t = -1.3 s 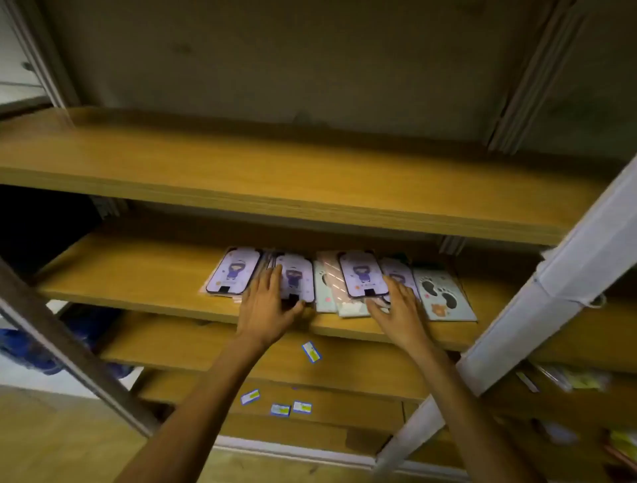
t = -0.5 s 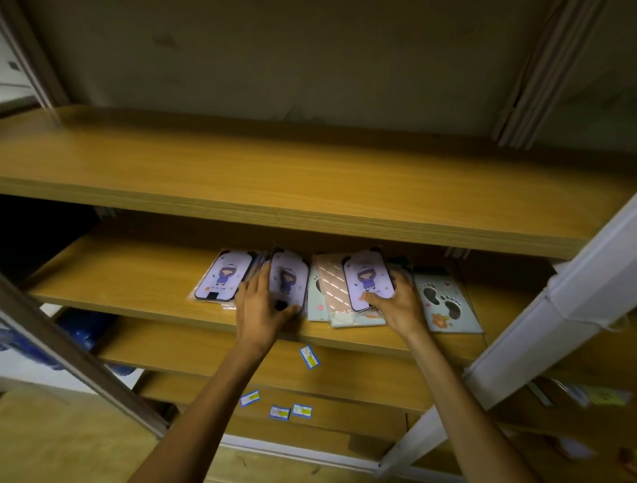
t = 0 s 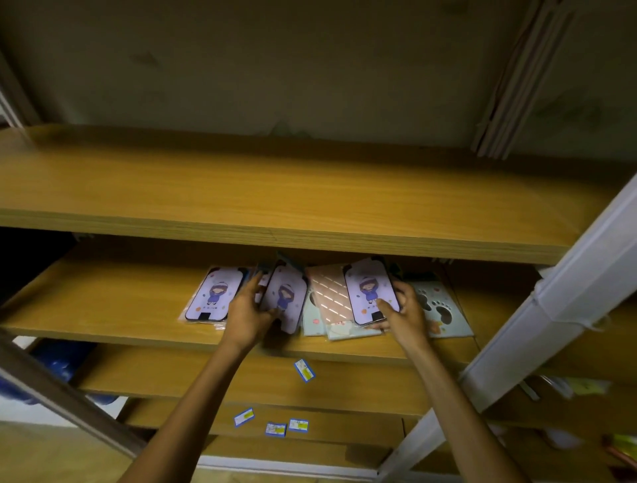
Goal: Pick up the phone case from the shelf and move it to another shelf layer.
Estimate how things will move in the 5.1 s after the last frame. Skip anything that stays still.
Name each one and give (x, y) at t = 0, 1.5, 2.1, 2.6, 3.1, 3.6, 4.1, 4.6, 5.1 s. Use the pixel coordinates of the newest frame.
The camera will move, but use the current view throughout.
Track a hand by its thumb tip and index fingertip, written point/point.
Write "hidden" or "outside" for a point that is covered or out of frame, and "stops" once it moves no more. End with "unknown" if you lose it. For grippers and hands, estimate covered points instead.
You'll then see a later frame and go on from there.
purple cartoon phone case: (285, 296) outside outside outside outside hidden hidden hidden hidden
purple cartoon phone case: (370, 291) outside outside outside outside outside outside outside outside
left hand: (278, 310)/(263, 269) outside outside outside outside outside outside outside outside
right hand: (379, 305)/(387, 284) outside outside outside outside outside outside outside outside/(538, 455)

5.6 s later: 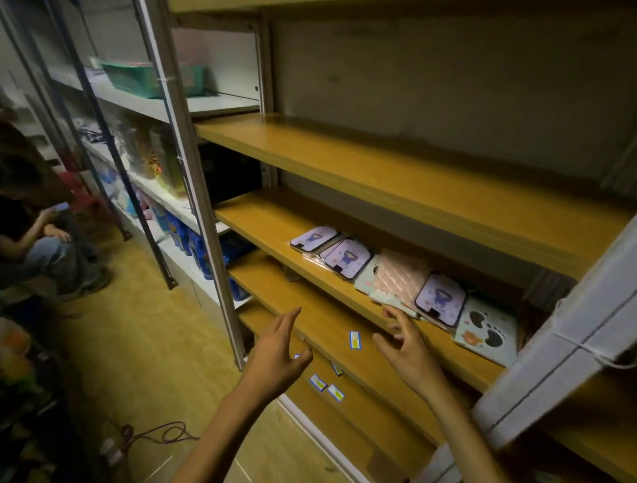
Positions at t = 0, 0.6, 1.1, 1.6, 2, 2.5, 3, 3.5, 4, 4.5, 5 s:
purple cartoon phone case: (348, 257) (348, 257) (348, 257) (345, 256) (344, 249) (354, 247) (357, 251) (353, 253) (351, 261) (390, 334) outside
purple cartoon phone case: (441, 299) (441, 299) (441, 299) (442, 298) (446, 302) (442, 304) (435, 299) (440, 298) (431, 312) (484, 459) outside
left hand: (312, 345)/(300, 300) (337, 263)/(331, 239) (344, 260)/(340, 230) (337, 266)/(341, 230) (336, 250)/(341, 241) (348, 256)/(349, 242) (350, 259)/(353, 246) (343, 261)/(348, 247) (338, 273)/(348, 239) (365, 347)/(396, 303) outside
right hand: (374, 335)/(383, 304) (378, 281)/(390, 263) (380, 290)/(395, 273) (417, 306)/(435, 296) (430, 302)/(471, 306) (420, 301)/(451, 320) (418, 297)/(447, 313) (435, 303)/(454, 300) (421, 327)/(452, 317) (463, 476)/outside unknown

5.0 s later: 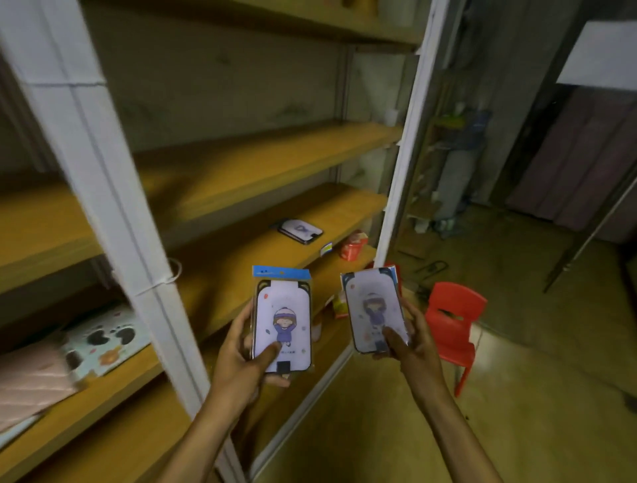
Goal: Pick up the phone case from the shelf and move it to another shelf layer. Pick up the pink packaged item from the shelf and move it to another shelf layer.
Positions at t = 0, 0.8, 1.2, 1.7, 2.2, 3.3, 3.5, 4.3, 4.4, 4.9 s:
purple cartoon phone case: (284, 325) (297, 229) (279, 227) (295, 234) (300, 230) stops
purple cartoon phone case: (375, 310) (347, 213) (310, 214) (306, 221) (308, 222) hidden hidden hidden hidden hidden
left hand: (283, 351)/(263, 302) (304, 237)/(281, 216) (287, 231)/(262, 216) (308, 240)/(284, 223) (311, 233)/(285, 219) (300, 252)/(274, 238) (299, 265)/(261, 262) outside outside outside
right hand: (383, 325)/(398, 299) (355, 222)/(355, 208) (319, 221)/(315, 207) (311, 226)/(306, 216) (323, 221)/(315, 210) (316, 225)/(307, 214) (302, 240)/(288, 229) (160, 474)/(114, 462) outside outside

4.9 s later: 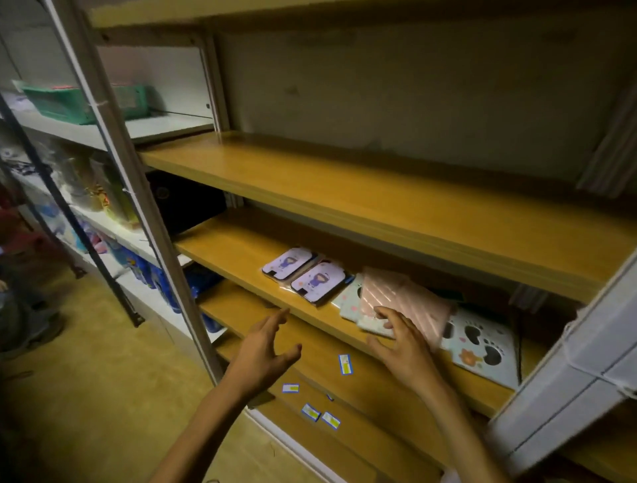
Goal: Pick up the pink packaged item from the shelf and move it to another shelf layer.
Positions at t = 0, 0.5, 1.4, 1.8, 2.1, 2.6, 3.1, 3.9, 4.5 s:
purple cartoon phone case: (318, 281) (318, 281) (323, 284) (319, 289) (311, 289) (342, 297) (449, 437) outside outside
pink quilted packaged item: (422, 313) (422, 313) (412, 318) (413, 320) (413, 318) (432, 353) outside hidden outside
left hand: (303, 343)/(288, 300) (312, 294)/(301, 269) (322, 310)/(308, 269) (312, 302)/(307, 274) (298, 297)/(298, 276) (320, 312)/(332, 279) (412, 445)/(444, 398) outside outside
right hand: (369, 334)/(375, 307) (392, 314)/(410, 297) (388, 331)/(438, 325) (397, 332)/(433, 327) (412, 330)/(434, 318) (426, 368)/(472, 352) outside unknown

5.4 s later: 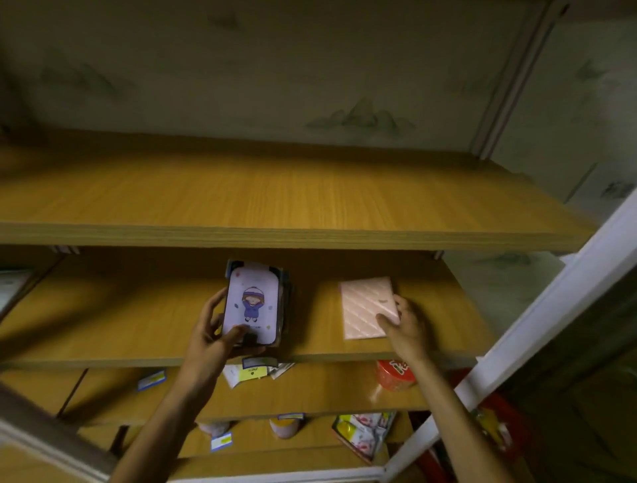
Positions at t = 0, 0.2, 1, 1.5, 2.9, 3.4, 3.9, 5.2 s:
left hand: (246, 328)/(234, 290) (244, 328)/(230, 291) (245, 311)/(225, 286) (149, 371)/(129, 327) outside outside outside outside
right hand: (378, 316)/(390, 296) (377, 311)/(388, 289) (335, 311)/(342, 283) (257, 323)/(262, 292) outside outside outside outside

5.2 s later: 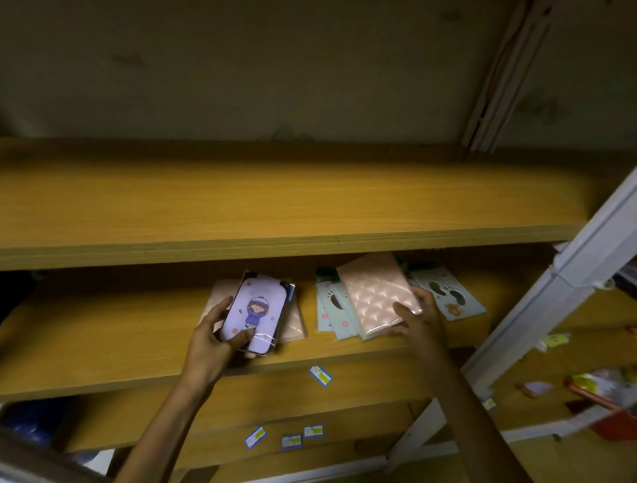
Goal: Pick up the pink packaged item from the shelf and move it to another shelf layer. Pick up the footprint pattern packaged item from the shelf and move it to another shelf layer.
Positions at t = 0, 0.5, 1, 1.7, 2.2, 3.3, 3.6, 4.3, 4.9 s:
purple cartoon phone case: (256, 313) (393, 332) (590, 387) outside outside outside outside stops
pink quilted packaged item: (378, 293) (509, 349) outside outside outside outside outside outside hidden
left hand: (254, 336)/(239, 300) (394, 362)/(383, 318) (607, 418)/(598, 368) outside outside outside outside/(634, 264) outside outside/(633, 473)
right hand: (394, 307)/(405, 290) (540, 380)/(562, 349) outside outside outside outside outside outside outside/(633, 355)

